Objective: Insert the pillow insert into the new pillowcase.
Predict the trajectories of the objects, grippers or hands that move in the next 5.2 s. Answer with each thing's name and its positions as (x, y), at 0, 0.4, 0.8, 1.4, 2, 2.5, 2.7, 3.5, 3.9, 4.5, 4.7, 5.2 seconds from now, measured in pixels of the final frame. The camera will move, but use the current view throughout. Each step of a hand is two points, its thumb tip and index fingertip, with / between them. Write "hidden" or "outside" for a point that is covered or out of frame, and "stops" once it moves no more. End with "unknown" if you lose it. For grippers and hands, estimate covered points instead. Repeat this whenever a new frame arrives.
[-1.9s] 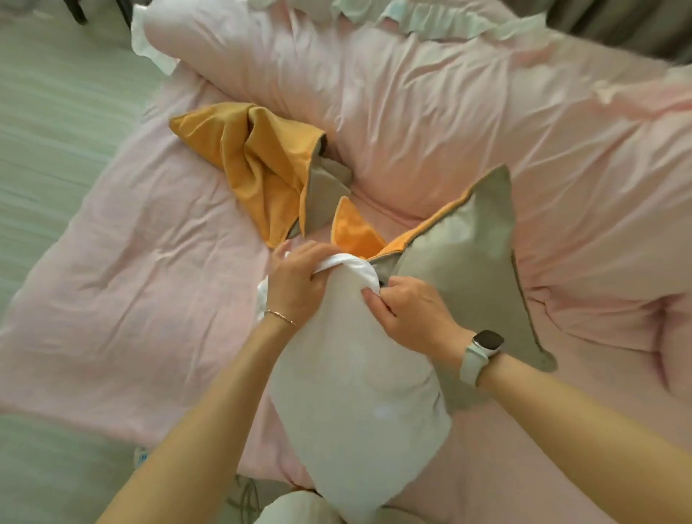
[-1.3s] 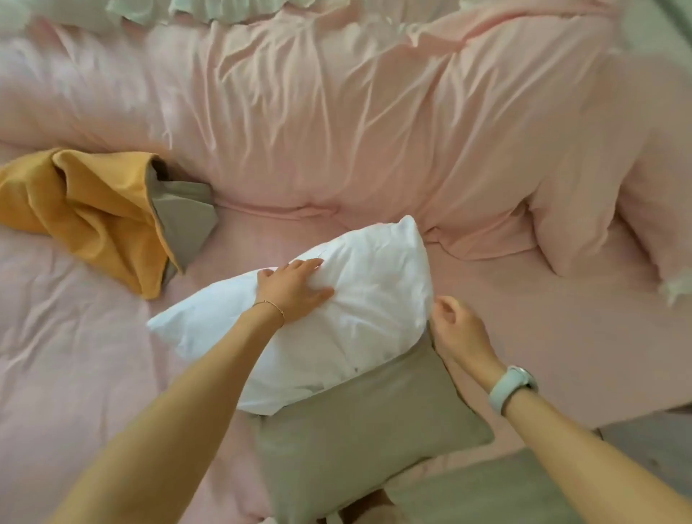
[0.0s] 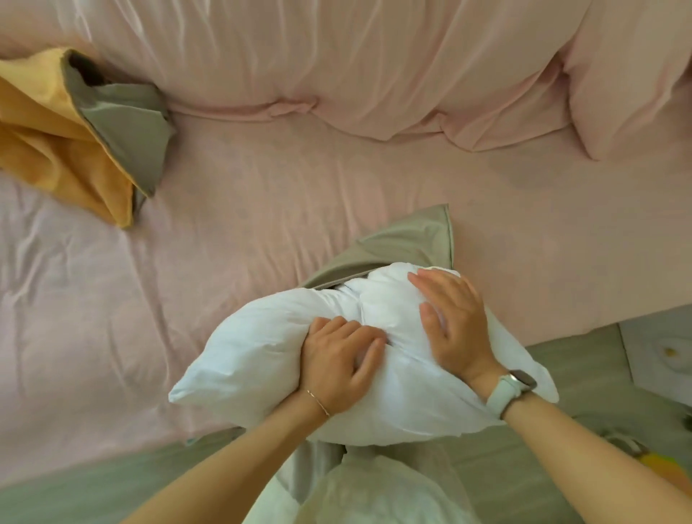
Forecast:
white pillow insert: (362, 357) (349, 343) (326, 354) (343, 369) (323, 380) (315, 367) (305, 365) (324, 355) (272, 317) (240, 260) (238, 260) (258, 271)
gray-green and orange pillowcase: (395, 251) (397, 238) (391, 238) (395, 234) (392, 244) (395, 245) (394, 250) (378, 213) (377, 346) (353, 338) (353, 337) (359, 340)
left hand: (378, 333)/(381, 341) (360, 311)/(354, 292) (348, 340)/(346, 342) (368, 271)/(373, 266) (330, 277)/(343, 280) (329, 249)/(333, 253) (319, 236)/(327, 245) (328, 224)/(337, 229) (337, 275)/(336, 205) (297, 238)/(308, 224) (309, 277)/(303, 274) (341, 279)/(337, 285)
right hand: (423, 294)/(409, 273) (426, 283)/(439, 262) (368, 288)/(382, 267) (437, 280)/(447, 262) (369, 309)/(370, 286) (355, 316)/(366, 277) (335, 303)/(334, 278) (410, 234)/(410, 219) (397, 181)/(386, 176) (382, 247)/(380, 241) (356, 251)/(344, 246) (370, 274)/(366, 253)

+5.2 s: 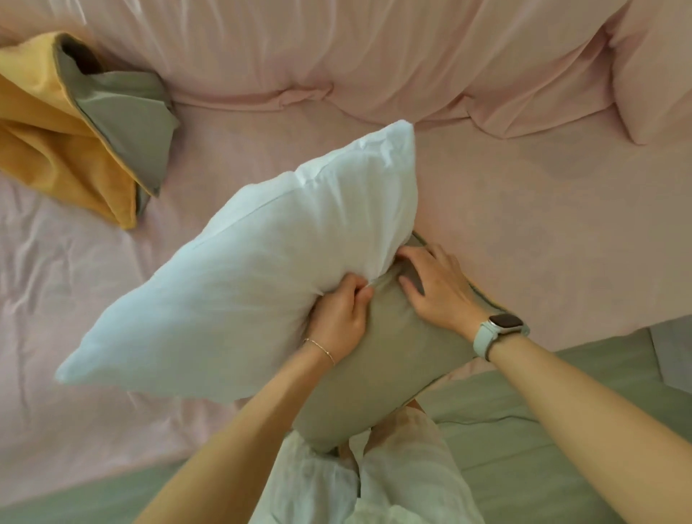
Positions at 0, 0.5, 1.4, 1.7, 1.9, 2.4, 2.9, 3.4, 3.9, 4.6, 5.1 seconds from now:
white pillow insert: (276, 276) (258, 241) (418, 295) (456, 295) (445, 293) (437, 292) (418, 281) (433, 287) (427, 271) (377, 253) (380, 222)
gray-green and orange pillowcase: (389, 351) (368, 354) (336, 440) (335, 337) (364, 438) (339, 437) (349, 428) (359, 420) (346, 421) (354, 395) (354, 376)
left hand: (369, 284)/(362, 289) (186, 238)/(127, 219) (339, 330)/(348, 325) (375, 326)/(382, 311) (378, 354)/(379, 329) (386, 352)/(390, 340) (302, 308)/(311, 307) (350, 319)/(336, 314) (315, 292)/(315, 305) (267, 285)/(273, 282) (271, 279)/(279, 281)
right hand: (400, 277)/(394, 253) (337, 224)/(326, 201) (381, 336)/(406, 310) (412, 337)/(415, 301) (377, 326)/(359, 293) (394, 321)/(396, 301) (376, 339)/(362, 318) (398, 336)/(396, 321) (382, 306)/(388, 302) (351, 364)/(316, 345) (340, 315)/(328, 306)

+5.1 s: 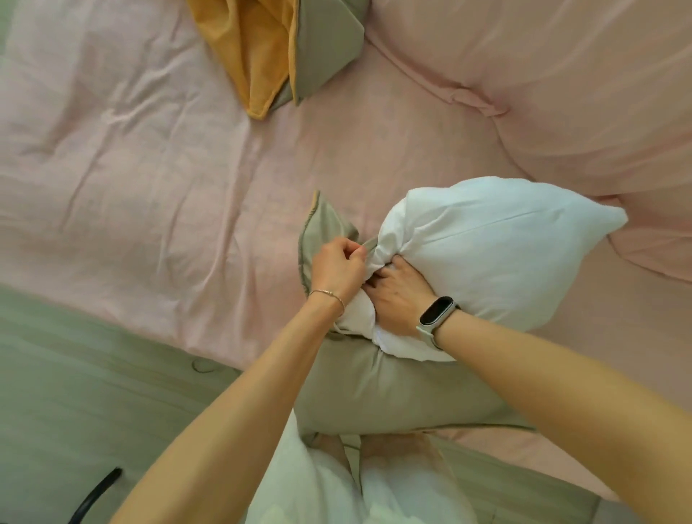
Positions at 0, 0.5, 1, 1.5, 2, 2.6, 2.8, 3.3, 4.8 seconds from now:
white pillow insert: (481, 259) (476, 284) (461, 239) (461, 224) (444, 244) (467, 300) (459, 298) (469, 308) (486, 289)
gray-green and orange pillowcase: (378, 378) (384, 390) (389, 371) (388, 359) (402, 376) (374, 401) (370, 403) (343, 405) (360, 396)
left hand: (358, 245)/(364, 251) (319, 272)/(321, 269) (327, 284)/(322, 276) (320, 260)/(317, 251) (330, 294)/(335, 292) (346, 262)/(348, 267) (341, 280)/(338, 292) (354, 287)/(343, 288) (352, 275)/(357, 279)
right hand: (385, 315)/(380, 300) (378, 311)/(358, 313) (385, 311)/(369, 281) (368, 294)/(351, 289) (351, 229)/(336, 171) (395, 315)/(391, 271) (377, 320)/(352, 268) (360, 331)/(344, 296) (365, 297)/(374, 303)

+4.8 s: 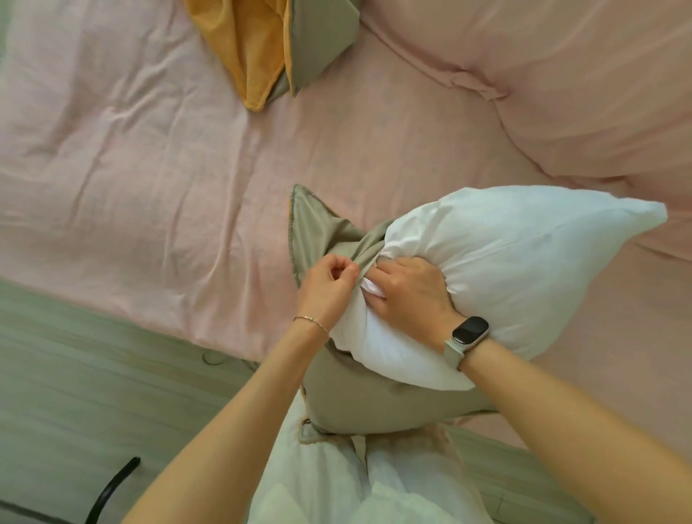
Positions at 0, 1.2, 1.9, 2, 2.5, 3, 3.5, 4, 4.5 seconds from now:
white pillow insert: (487, 276) (482, 238) (465, 205) (468, 199) (468, 207) (436, 310) (428, 352) outside outside
gray-green and orange pillowcase: (362, 384) (398, 364) (385, 352) (379, 348) (419, 364) (415, 421) (451, 242) (421, 201) (517, 207)
left hand: (352, 265)/(357, 268) (332, 238)/(338, 233) (315, 269)/(320, 267) (315, 269)/(320, 267) (431, 175)/(414, 136) (436, 324)/(416, 297) (426, 238)/(402, 226) (651, 125)/(658, 152) (527, 195)/(526, 214)
right hand: (366, 287)/(375, 292) (394, 246)/(374, 249) (328, 305)/(319, 272) (319, 300)/(312, 272) (470, 239)/(459, 207) (416, 245)/(419, 212) (440, 353)/(439, 348) outside outside

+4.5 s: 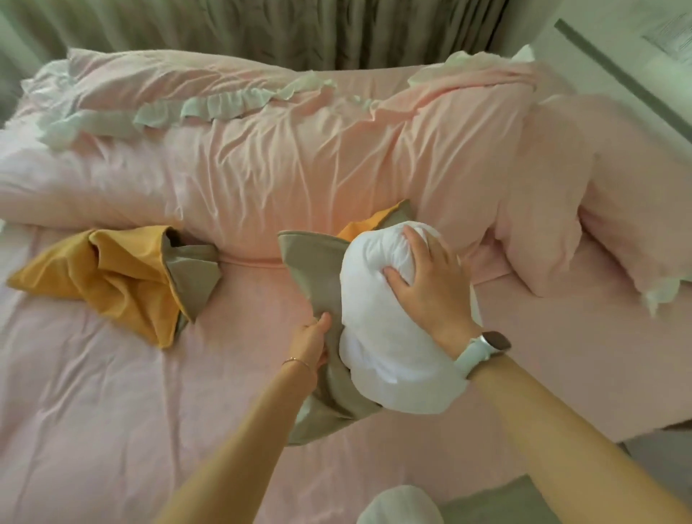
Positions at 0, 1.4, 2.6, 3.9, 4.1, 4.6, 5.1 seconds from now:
white pillow insert: (400, 319) (370, 333) (294, 331) (273, 327) (279, 324) (284, 314) (255, 318)
gray-green and orange pillowcase: (330, 324) (314, 282) (263, 277) (270, 277) (277, 275) (268, 317) (273, 311)
left hand: (331, 316)/(334, 326) (306, 322)/(309, 325) (235, 330)/(234, 326) (235, 361)/(240, 367) (244, 363)/(248, 366) (230, 343)/(228, 357) (216, 348)/(221, 359)
right hand: (384, 264)/(404, 227) (342, 312)/(345, 305) (269, 343)/(255, 324) (278, 377)/(252, 362) (278, 366)/(256, 352) (263, 342)/(259, 331) (280, 336)/(261, 330)

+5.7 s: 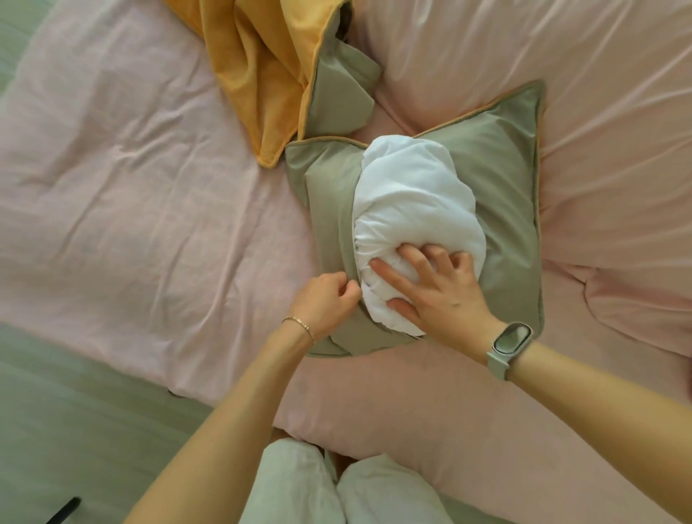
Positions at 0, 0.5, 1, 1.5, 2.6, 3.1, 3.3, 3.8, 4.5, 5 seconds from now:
white pillow insert: (416, 232) (410, 222) (409, 250) (403, 265) (404, 237) (389, 215) (399, 232) (415, 235) (449, 250) (395, 254)
gray-green and orange pillowcase: (422, 232) (431, 234) (435, 241) (433, 231) (427, 228) (419, 207) (423, 215) (429, 231) (408, 263) (384, 258)
left hand: (354, 279)/(342, 302) (364, 271)/(359, 301) (351, 172)/(345, 189) (351, 198)/(340, 215) (341, 210)/(327, 242) (359, 187)/(337, 214) (373, 209)/(346, 240) (389, 276)/(368, 305) (426, 243)/(404, 276) (376, 275)/(408, 243)
right hand: (388, 292)/(378, 253) (401, 269)/(383, 255) (381, 188)/(372, 163) (365, 230)/(359, 207) (376, 246)/(370, 205) (344, 248)/(334, 216) (418, 236)/(401, 217) (415, 313)/(410, 294) (392, 310)/(425, 332) (415, 334)/(418, 338)

